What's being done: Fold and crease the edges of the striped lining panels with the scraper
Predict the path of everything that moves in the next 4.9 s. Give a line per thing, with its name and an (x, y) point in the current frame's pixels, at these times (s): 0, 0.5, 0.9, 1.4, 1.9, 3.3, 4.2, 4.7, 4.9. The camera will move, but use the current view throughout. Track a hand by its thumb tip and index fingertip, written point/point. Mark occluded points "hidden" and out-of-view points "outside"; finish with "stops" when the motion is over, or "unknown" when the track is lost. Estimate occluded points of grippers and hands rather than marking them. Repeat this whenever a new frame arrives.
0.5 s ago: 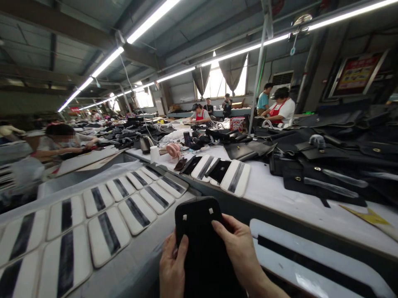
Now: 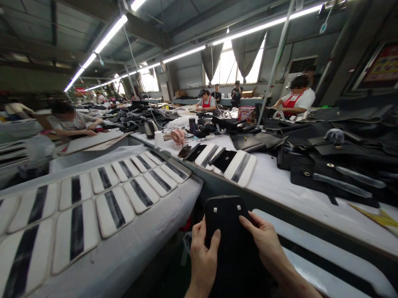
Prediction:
black leather bag with striped base: hidden hidden (231, 230) (236, 249) (235, 242) (228, 240) (235, 244) (233, 265) (234, 267)
black base panel with metal studs: (231, 257) (238, 243) (233, 239) (237, 265) (235, 281) (228, 248) (235, 251) (231, 266) (232, 268)
left hand: (216, 232)/(209, 216) (215, 203)/(222, 200) (227, 199)/(227, 195) (236, 224)/(229, 201) (225, 206)/(225, 199) (221, 208)/(222, 197) (225, 210)/(220, 200) (219, 242)/(212, 234) (219, 241)/(214, 235)
right hand: (242, 216)/(237, 210) (248, 216)/(251, 197) (241, 223)/(238, 229) (247, 243)/(238, 238) outside/(238, 296) (235, 205)/(235, 203) (253, 234)/(255, 232) (251, 257)/(250, 258) (251, 254)/(252, 263)

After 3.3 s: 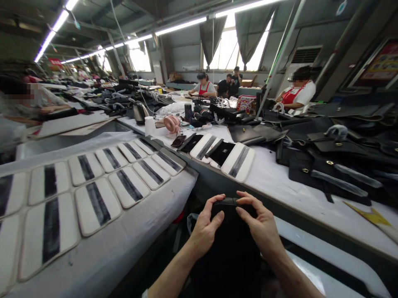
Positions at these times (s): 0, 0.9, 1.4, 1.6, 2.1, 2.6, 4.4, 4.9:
black leather bag with striped base: (229, 248) (236, 250) (232, 272) (233, 275) (233, 261) (237, 246) hidden hidden
black base panel with metal studs: (229, 258) (236, 258) (229, 273) (231, 276) (234, 273) (239, 264) hidden (193, 253)
left hand: (222, 211)/(223, 197) (225, 211)/(219, 198) (217, 246)/(208, 234) (217, 245)/(210, 236) (217, 245)/(212, 236) (219, 241)/(216, 245) unknown
right hand: (237, 206)/(237, 204) (255, 239)/(257, 235) (253, 264)/(250, 263) (253, 262)/(252, 269) (255, 249)/(251, 246) (262, 240)/(257, 238) unknown

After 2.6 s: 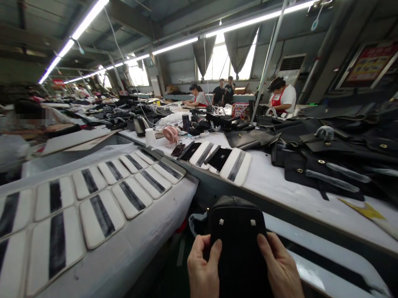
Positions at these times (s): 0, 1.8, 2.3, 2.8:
black leather bag with striped base: (236, 244) hidden hidden (216, 252)
black base panel with metal studs: (238, 261) hidden (195, 251) (204, 264)

